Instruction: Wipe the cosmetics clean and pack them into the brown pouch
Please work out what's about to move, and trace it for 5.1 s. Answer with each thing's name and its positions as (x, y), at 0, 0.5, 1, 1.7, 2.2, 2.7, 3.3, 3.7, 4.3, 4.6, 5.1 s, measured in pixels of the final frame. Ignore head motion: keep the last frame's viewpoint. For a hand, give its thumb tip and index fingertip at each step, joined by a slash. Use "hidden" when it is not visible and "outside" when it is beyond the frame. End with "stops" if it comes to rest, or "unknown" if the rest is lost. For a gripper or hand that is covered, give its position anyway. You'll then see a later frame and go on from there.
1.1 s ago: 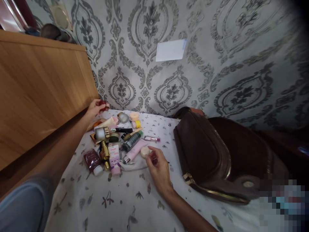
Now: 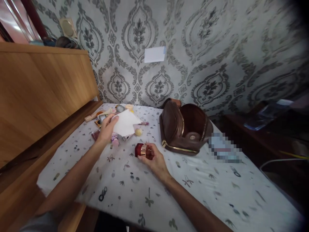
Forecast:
red jar with gold lid: (143, 151) (145, 153) (139, 155) (147, 152) (144, 153) (148, 151) (147, 152) (149, 150) (149, 152) (152, 148) (149, 151)
white wipe: (126, 123) (140, 142) (133, 150) (142, 149) (138, 147) (143, 147) (141, 149) (144, 147) (143, 147) (145, 147) (140, 147)
left hand: (120, 118)/(120, 123) (142, 144)/(141, 147) (136, 141)/(132, 149) (141, 151)/(144, 148) (138, 144)/(141, 143) (140, 148)/(145, 146) (140, 154)/(145, 151) (142, 155)/(147, 152) (141, 155)/(147, 151) (142, 156)/(148, 154) (140, 152)/(143, 146)
right hand: (138, 155)/(144, 145) (137, 158)/(144, 151) (136, 163)/(137, 146) (145, 149)/(145, 140) (143, 153)/(143, 144) (147, 151)/(149, 144) (148, 153)/(148, 141) (148, 153)/(149, 143) (149, 149)/(154, 148) (153, 147)/(154, 149) (152, 146)/(148, 149)

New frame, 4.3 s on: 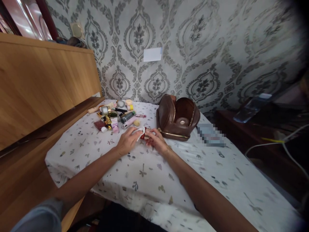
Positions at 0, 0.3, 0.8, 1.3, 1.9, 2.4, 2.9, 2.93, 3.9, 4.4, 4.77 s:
red jar with gold lid: (145, 135) (147, 131) (145, 133) (145, 129) (147, 129) (142, 135) (140, 136) (140, 136) (139, 141) (141, 140) (139, 140)
white wipe: (141, 131) (142, 131) (137, 132) (137, 138) (136, 137) (133, 132) (132, 141) (132, 141) (140, 133) (139, 137) (134, 132)
left hand: (138, 135)/(143, 133) (139, 137)/(144, 136) (137, 133)/(140, 129) (141, 131)/(141, 131) (138, 133)/(139, 133) (134, 130)/(138, 126) (136, 138)/(142, 134) (136, 137)/(142, 134) (134, 135)/(141, 136) (132, 136)/(135, 142) (129, 134)/(135, 133)
right hand: (145, 130)/(149, 132) (149, 128)/(150, 132) (148, 128)/(144, 133) (150, 127)/(145, 129) (144, 132)/(150, 126) (140, 140)/(143, 129) (138, 142)/(140, 131) (139, 142)/(141, 130) (135, 148)/(138, 140) (136, 146)/(139, 140) (136, 147)/(136, 136)

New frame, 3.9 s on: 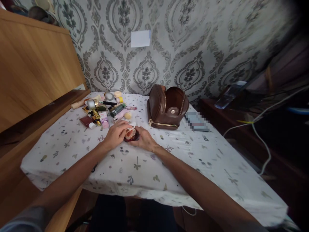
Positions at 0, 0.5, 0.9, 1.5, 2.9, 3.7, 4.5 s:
red jar with gold lid: (131, 134) (134, 133) (131, 134) (131, 136) (132, 129) (137, 125) (137, 126)
white wipe: (131, 126) (131, 130) (125, 126) (131, 127) (121, 133) (133, 121) (136, 125)
left hand: (125, 129)/(133, 129) (123, 130)/(128, 136) (121, 128)/(127, 127) (130, 133)/(130, 130) (125, 121)/(127, 120) (127, 129)/(136, 124) (131, 131)/(140, 126)
right hand: (128, 142)/(131, 133) (129, 140)/(132, 133) (129, 141)/(128, 129) (125, 143)/(128, 135) (135, 130)/(133, 119) (139, 123)/(136, 122) (140, 122)/(136, 123)

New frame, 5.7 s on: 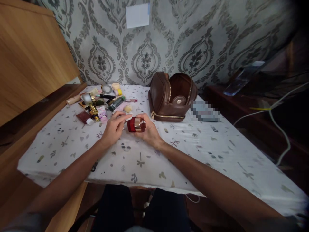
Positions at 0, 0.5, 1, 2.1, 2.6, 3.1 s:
red jar with gold lid: (136, 124) (139, 121) (140, 124) (139, 121) (139, 124) (147, 114)
white wipe: (126, 122) (128, 123) (137, 119) (132, 134) (130, 129) (128, 124)
left hand: (124, 120)/(134, 116) (126, 121)/(134, 116) (129, 128)/(140, 122) (130, 118)/(134, 123) unknown
right hand: (129, 133)/(136, 120) (132, 129)/(138, 114) (132, 128)/(137, 119) (133, 131)/(137, 110) (132, 133)/(138, 115) (140, 120)/(146, 111)

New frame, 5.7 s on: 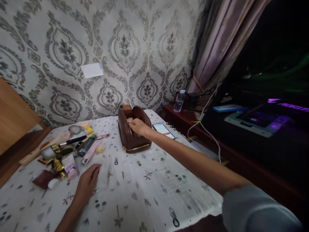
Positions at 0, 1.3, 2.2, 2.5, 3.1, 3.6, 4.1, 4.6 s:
white wipe: (102, 176) (89, 176) (84, 176) (84, 176) (91, 180) (97, 183) (91, 170) (112, 168)
frosted jar with gold lid: (75, 130) (75, 130) hidden hidden (99, 161) (108, 168) (109, 167) (114, 165)
left hand: (99, 168)/(102, 167) (86, 172)/(92, 170) unknown

